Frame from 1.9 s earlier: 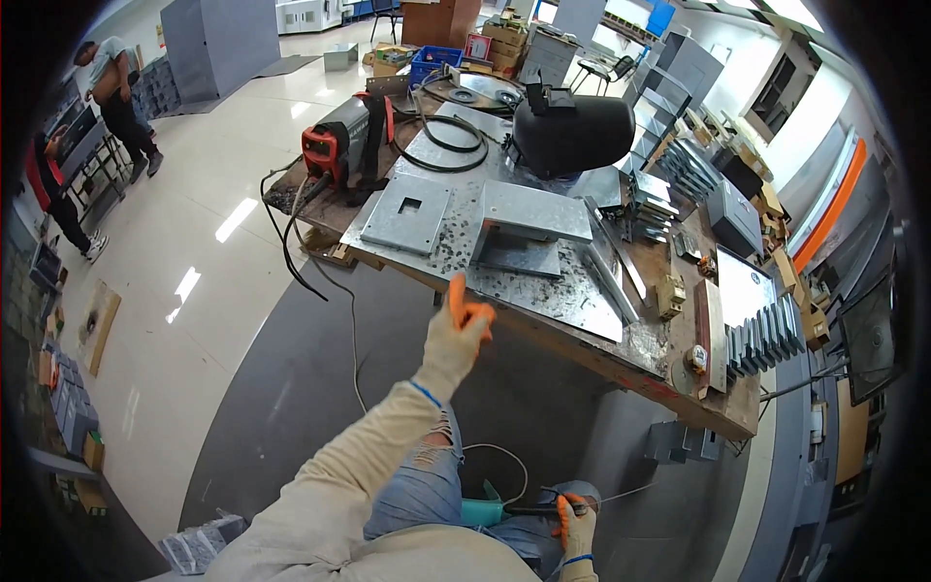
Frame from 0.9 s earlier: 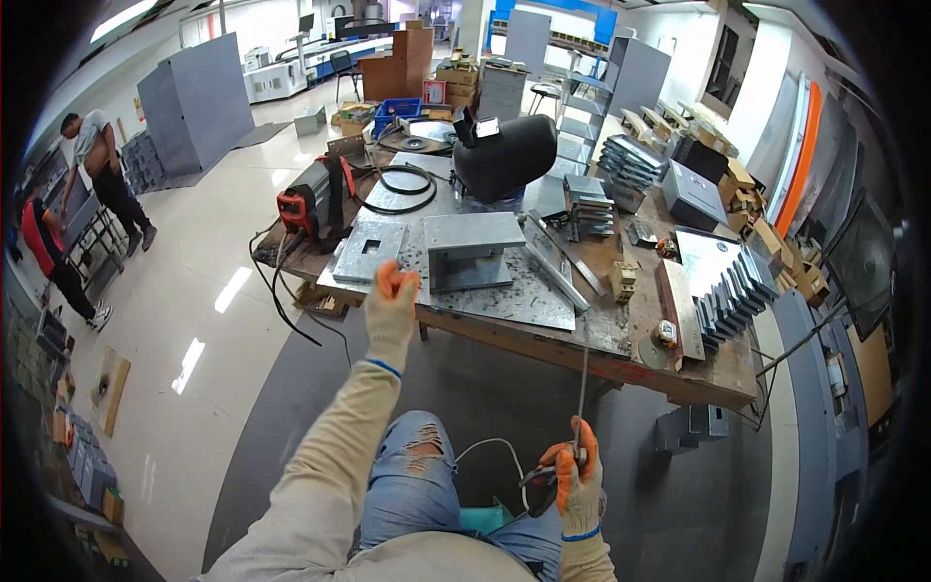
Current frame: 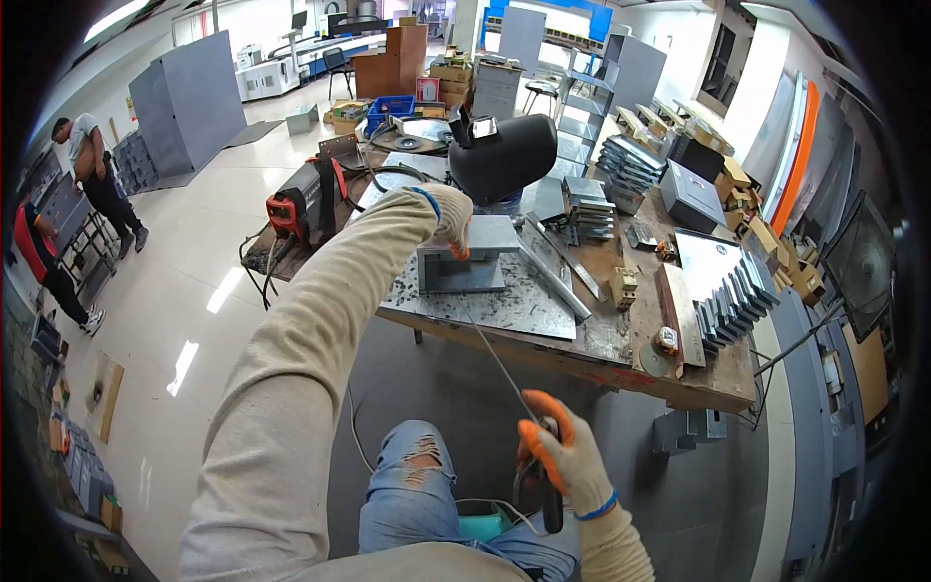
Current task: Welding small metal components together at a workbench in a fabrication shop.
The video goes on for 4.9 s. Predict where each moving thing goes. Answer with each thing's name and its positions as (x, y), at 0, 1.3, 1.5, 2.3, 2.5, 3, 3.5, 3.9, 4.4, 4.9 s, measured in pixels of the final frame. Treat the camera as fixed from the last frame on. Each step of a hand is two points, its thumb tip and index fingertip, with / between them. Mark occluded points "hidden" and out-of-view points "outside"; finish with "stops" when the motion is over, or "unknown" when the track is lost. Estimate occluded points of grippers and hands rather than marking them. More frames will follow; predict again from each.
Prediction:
open galvanized metal box: (467, 255) (471, 257) (465, 256) (468, 253) (467, 253) (467, 254) (464, 254) (458, 248) (455, 283) (471, 279)
black electrode holder with welding rod: (545, 469) (551, 387) (548, 387) (558, 381) (555, 386) (556, 415) (579, 534) (569, 542) (586, 539) (598, 510)
left hand: (456, 257)/(456, 222) (459, 250)/(448, 225) (452, 245)/(444, 229) (453, 254)/(447, 232) (454, 257)/(449, 233) (453, 260)/(452, 227) (446, 256)/(443, 226) (449, 244)/(445, 230) (471, 243)/(472, 246) (489, 247)/(493, 243)
right hand: (525, 432)/(525, 400) (515, 329)/(502, 327) (505, 328)/(497, 328) (523, 334)/(516, 323) (521, 338)/(514, 327) (524, 374)/(519, 349) (574, 519)/(592, 485) (562, 536)/(590, 505) (594, 520)/(618, 485) (606, 476)/(618, 434)

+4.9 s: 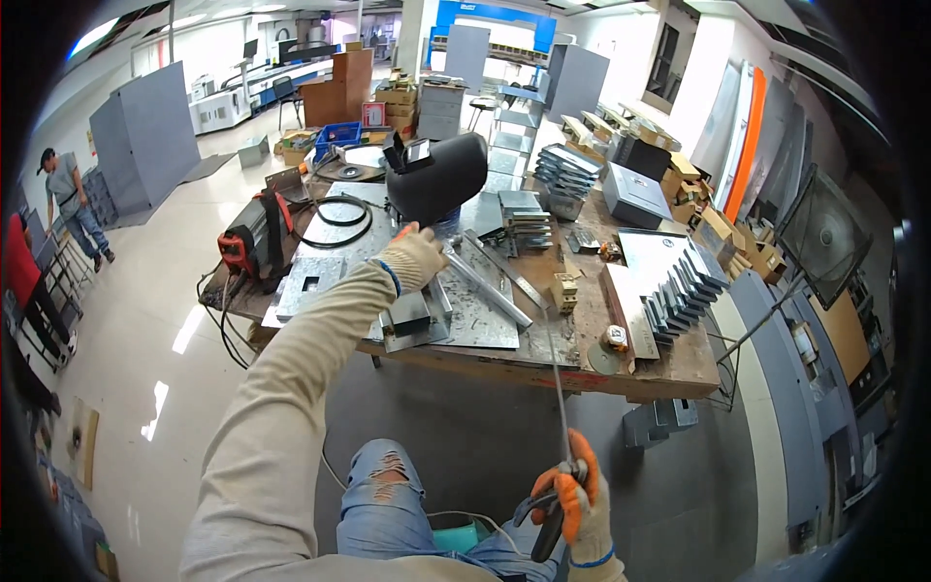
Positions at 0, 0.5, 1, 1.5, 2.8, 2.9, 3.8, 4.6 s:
black electrode holder with welding rod: (557, 509) (508, 386) (482, 364) (482, 361) (483, 358) (487, 358) (485, 362) (474, 356)
left hand: (429, 268)/(434, 263) (461, 376)/(475, 340) (448, 360)/(453, 321) (446, 359)/(450, 324) (453, 367)/(457, 325) (456, 371)/(458, 327) (456, 375)/(453, 333) (440, 362)/(433, 327)
right hand: (559, 476)/(569, 434) (473, 312)/(473, 297) (438, 296)/(445, 289) (438, 300)/(443, 300) (442, 299)/(440, 298) (443, 298)/(442, 296) (445, 299)/(444, 298) (432, 294)/(428, 298)

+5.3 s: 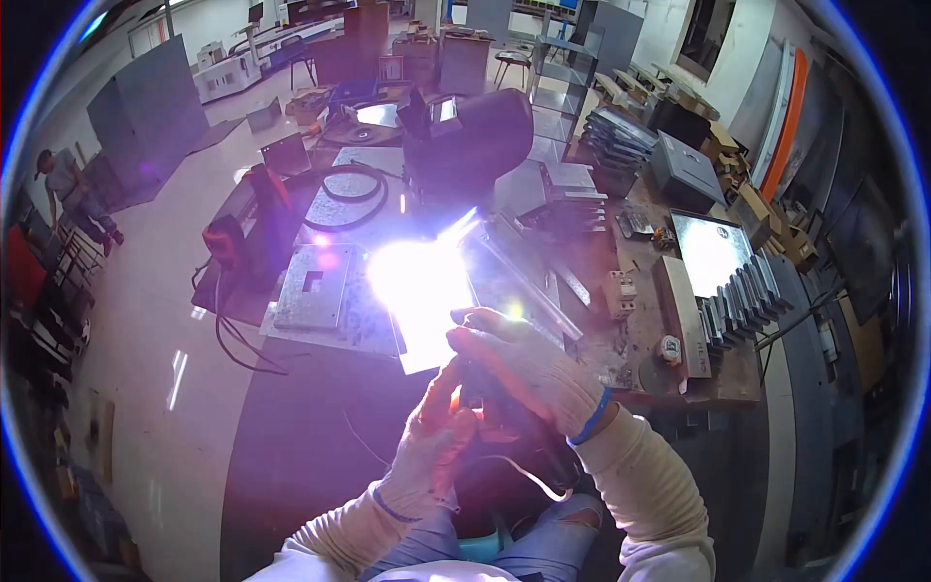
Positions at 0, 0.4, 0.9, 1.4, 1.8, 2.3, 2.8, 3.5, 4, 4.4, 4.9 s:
black electrode holder with welding rod: (514, 407) (512, 408) (527, 404) (529, 407) (546, 452) (614, 494) (661, 360) (645, 340) stops
left hand: (472, 415)/(466, 356) (474, 414)/(464, 356) (488, 422)/(476, 351) (483, 422)/(473, 353) (515, 478)/(503, 393) (553, 551)/(572, 523) (500, 516)/(500, 481) (443, 510)/(436, 481) (442, 510)/(438, 482) (439, 513)/(434, 484) (435, 509)/(431, 488)
right hand: (461, 339)/(447, 325) (498, 320)/(474, 315) (476, 332)/(466, 323) (473, 333)/(467, 320) (516, 383)/(505, 341) (604, 525)/(621, 468) (646, 397)/(676, 363) (644, 391)/(661, 373) (501, 518)/(512, 504) (503, 513)/(515, 502) (553, 476)/(568, 460)

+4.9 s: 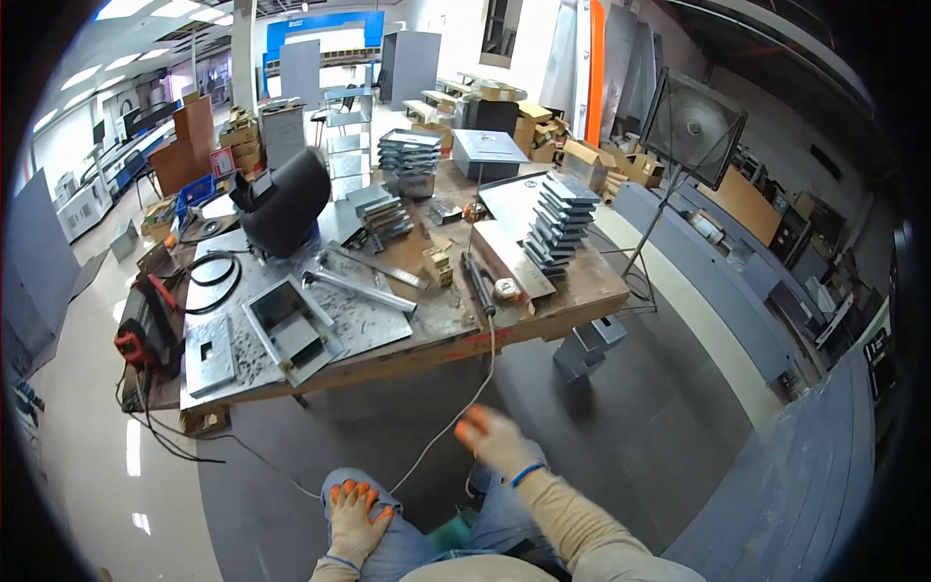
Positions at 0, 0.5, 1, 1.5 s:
small galvanized metal plate: hidden (575, 187) (616, 170) (496, 421)
left hand: (390, 510)/(377, 493) (383, 499)/(377, 488) (381, 504)/(370, 493) (269, 361)/(282, 328)
right hand: (463, 430)/(472, 413) (577, 188)/(599, 182) (614, 191)/(626, 181) (501, 444)/(480, 415)

